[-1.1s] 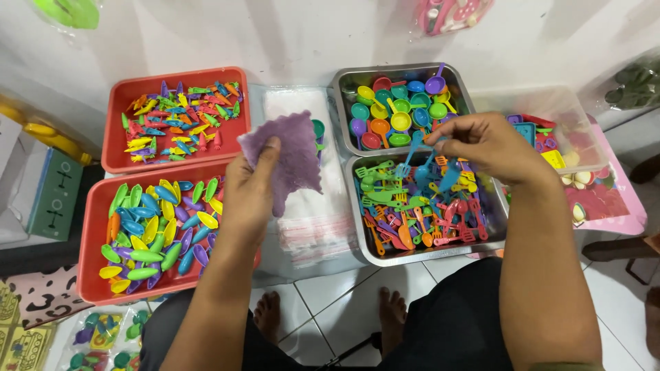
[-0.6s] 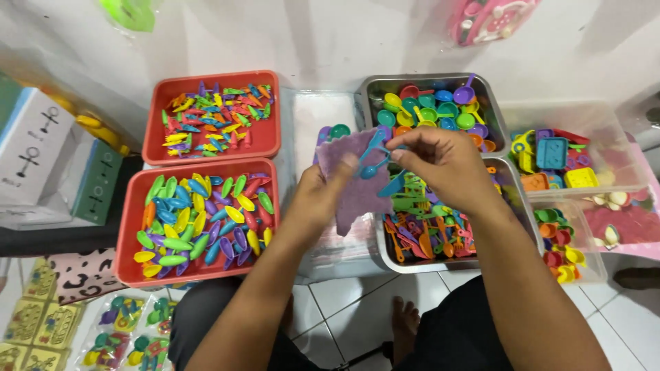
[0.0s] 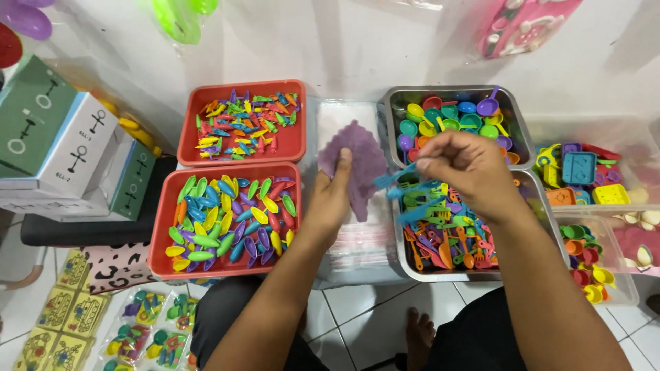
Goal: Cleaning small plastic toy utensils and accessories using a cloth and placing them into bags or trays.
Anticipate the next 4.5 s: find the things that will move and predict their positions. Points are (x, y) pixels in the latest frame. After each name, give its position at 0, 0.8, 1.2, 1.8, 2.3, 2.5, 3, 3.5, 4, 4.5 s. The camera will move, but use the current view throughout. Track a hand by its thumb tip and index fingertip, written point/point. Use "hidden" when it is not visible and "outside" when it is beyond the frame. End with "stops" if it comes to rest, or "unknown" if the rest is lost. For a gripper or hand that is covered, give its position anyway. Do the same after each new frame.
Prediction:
purple cloth: (356, 165) (397, 201) (395, 202) (397, 203) (390, 200) (392, 201) (370, 167) (389, 189) (382, 193) (380, 192)
blue toy cutlery set: (408, 190) (429, 197) (429, 203) (424, 205) (421, 206) (419, 210) (409, 184) (401, 151) (403, 164) (408, 164)
left hand: (345, 149)/(361, 173) (393, 204)/(400, 192) (393, 194)/(385, 206) (389, 196)/(396, 184) (377, 183)/(387, 185) (379, 178)/(384, 187) (348, 157)/(367, 154) (391, 172)/(393, 165) (385, 169)/(383, 164) (383, 174)/(376, 182)
right hand: (422, 166)/(422, 154) (412, 167)/(411, 154) (411, 169)/(404, 159) (412, 182)/(398, 176) (407, 188)/(400, 165) (407, 186)/(401, 179) (428, 167)/(425, 159) (416, 154)/(423, 148) (409, 175)/(410, 162) (413, 174)/(409, 169)

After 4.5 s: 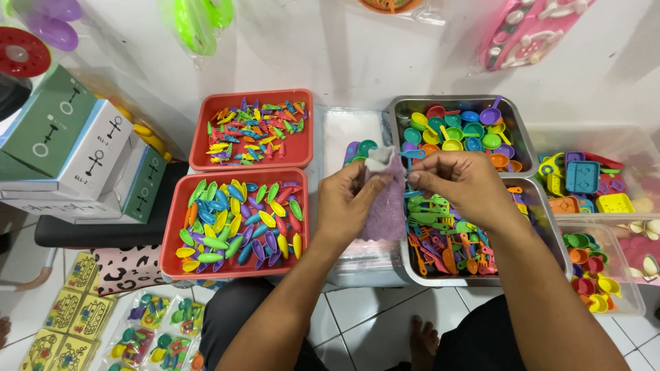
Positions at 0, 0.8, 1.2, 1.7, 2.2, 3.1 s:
purple cloth: (384, 196) (383, 189) (367, 182) (382, 183) (376, 177) (401, 196)
blue toy cutlery set: (410, 170) (400, 147) (383, 140) (393, 136) (393, 131) hidden
left hand: (386, 179)/(379, 187) (367, 161)/(387, 167) (364, 157)/(366, 166) (375, 164)/(378, 166) (372, 161)/(382, 163) (399, 189)/(402, 187)
right hand: (415, 179)/(411, 174) (419, 157)/(419, 155) (403, 189)/(399, 184) (396, 174)/(393, 178) (383, 181)/(381, 177) (427, 160)/(420, 162)

